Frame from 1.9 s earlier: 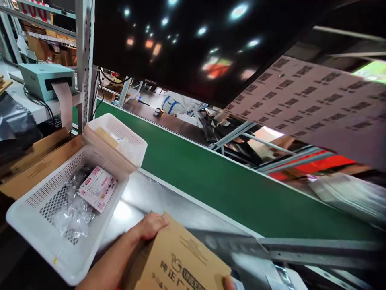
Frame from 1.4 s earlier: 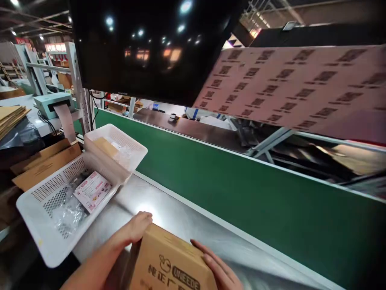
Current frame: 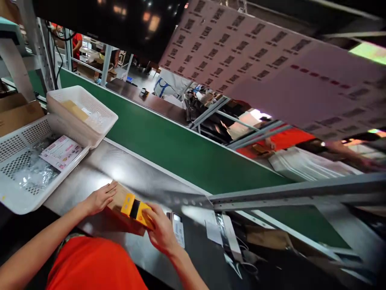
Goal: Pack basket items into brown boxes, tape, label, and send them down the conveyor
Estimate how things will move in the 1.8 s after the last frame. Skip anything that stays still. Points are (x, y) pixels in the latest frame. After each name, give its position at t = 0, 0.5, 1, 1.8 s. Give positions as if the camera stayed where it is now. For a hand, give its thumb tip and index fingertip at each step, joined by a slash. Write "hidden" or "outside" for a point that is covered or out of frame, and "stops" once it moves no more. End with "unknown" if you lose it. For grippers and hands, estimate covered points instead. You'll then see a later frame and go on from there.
brown cardboard box: (125, 209) (118, 208) (118, 206) (119, 204)
yellow tape dispenser: (138, 211) (140, 212) (139, 211) (130, 203)
left hand: (112, 198)/(119, 191) (122, 192)/(127, 204) unknown
right hand: (154, 227)/(147, 215) (151, 224)/(144, 211) (147, 226)/(136, 207) (135, 216)/(129, 200)

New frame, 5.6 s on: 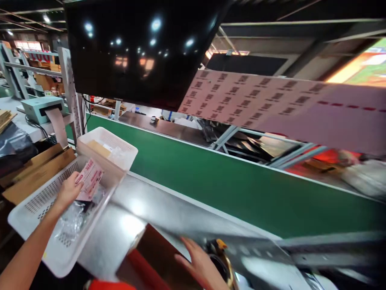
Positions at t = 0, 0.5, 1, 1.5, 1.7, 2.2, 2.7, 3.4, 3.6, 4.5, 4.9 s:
brown cardboard box: (158, 262) (162, 272) (159, 266) (159, 259) (159, 255) (159, 249) (159, 249) (159, 249) (159, 249) hidden hidden
bunch of plastic-bagged dark parts: (78, 216) (78, 216) (78, 216) (78, 216) (78, 198) (78, 202) (75, 204) (163, 249) outside (157, 274) (157, 274)
small clear bags of parts: hidden hidden hidden hidden hidden hidden hidden (89, 216) (89, 216) (89, 216) (76, 211)
left hand: (82, 184)/(83, 180) (142, 232)/(139, 223) (159, 273)/(151, 242) (67, 236)/(73, 197) (68, 215)/(74, 181) (69, 215)/(77, 188) (68, 215)/(72, 198) (141, 259)/(158, 241) outside/(186, 279) (83, 221)/(79, 190) (79, 233)/(83, 214)
right hand: (179, 250)/(176, 239) (190, 267)/(177, 257) (185, 257)/(169, 242) (136, 230)/(131, 211) (88, 199)/(91, 177) (80, 212)/(85, 184) (83, 207)/(82, 195) (176, 265)/(175, 247) outside unknown

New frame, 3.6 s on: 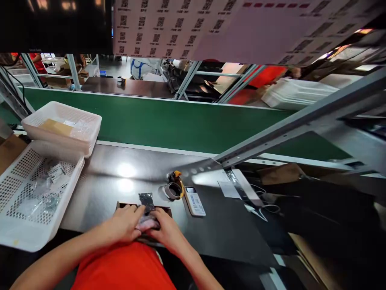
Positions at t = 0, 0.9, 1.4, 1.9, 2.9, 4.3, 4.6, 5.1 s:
brown cardboard box: (145, 224) hidden hidden hidden (124, 220) (143, 220) (145, 216) (147, 216)
bunch of plastic-bagged dark parts: (147, 216) (137, 211) stops
small clear bags of parts: (42, 197) (42, 197) (39, 197) (36, 193) (82, 224) (133, 214) (147, 214) hidden
left hand: (138, 230)/(147, 207) (55, 201)/(44, 177) (58, 211)/(60, 195) (52, 208)/(58, 194) (79, 230)/(82, 208) unknown

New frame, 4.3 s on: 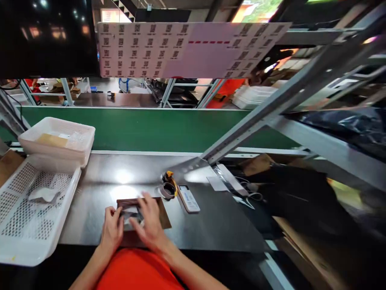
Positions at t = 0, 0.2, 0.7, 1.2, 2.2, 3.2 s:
brown cardboard box: (140, 217) (143, 216) (145, 216) (142, 222) (143, 221) (131, 220)
yellow tape dispenser: (168, 186) (168, 186) (168, 186) (168, 186) (171, 201) (151, 227)
small clear bags of parts: (131, 214) (145, 215) hidden hidden hidden hidden
right hand: (131, 220)/(134, 202) (155, 226)/(158, 209) (150, 215)/(150, 205) (151, 235)/(146, 210) (171, 202)/(172, 197) (160, 236)/(145, 221)

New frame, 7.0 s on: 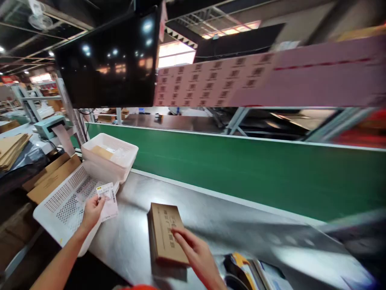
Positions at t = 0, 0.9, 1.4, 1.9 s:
white shipping label: (107, 201) (176, 267) (172, 269) (175, 280)
left hand: (108, 194)/(109, 199) (171, 239)/(170, 241) (169, 254)/(170, 259) (176, 255)/(167, 260)
right hand: (173, 231)/(169, 229) (175, 244)/(167, 243) (176, 256)/(167, 255) (180, 259)/(170, 256)

